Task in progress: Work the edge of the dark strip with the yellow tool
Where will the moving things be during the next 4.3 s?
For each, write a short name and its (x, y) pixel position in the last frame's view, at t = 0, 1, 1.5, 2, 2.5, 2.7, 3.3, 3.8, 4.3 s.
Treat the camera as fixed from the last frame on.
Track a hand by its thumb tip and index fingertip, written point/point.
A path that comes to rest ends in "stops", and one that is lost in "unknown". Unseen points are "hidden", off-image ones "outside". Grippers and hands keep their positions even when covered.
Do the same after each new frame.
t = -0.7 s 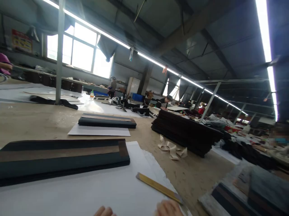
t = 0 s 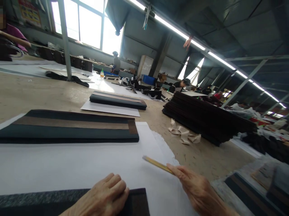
flat yellow tool with grey tip: (163, 166) (144, 189) (144, 188) (136, 188) (128, 188) (129, 188) (120, 187) (113, 187) (105, 186)
left hand: (123, 195)/(128, 200) (117, 191)/(132, 183) (84, 192)/(97, 200) (84, 195)/(98, 203) (85, 197)/(96, 200) (57, 191)/(72, 196) (42, 199)/(69, 196) (32, 204)/(53, 201) outside/(22, 200)
right hand: (184, 177)/(166, 165) (158, 187)/(147, 185) (155, 183)/(145, 183) (146, 181)/(136, 181) (137, 182)/(127, 182) (136, 182)/(126, 183) (123, 178)/(111, 179) (112, 177)/(102, 180) (101, 177)/(85, 181)

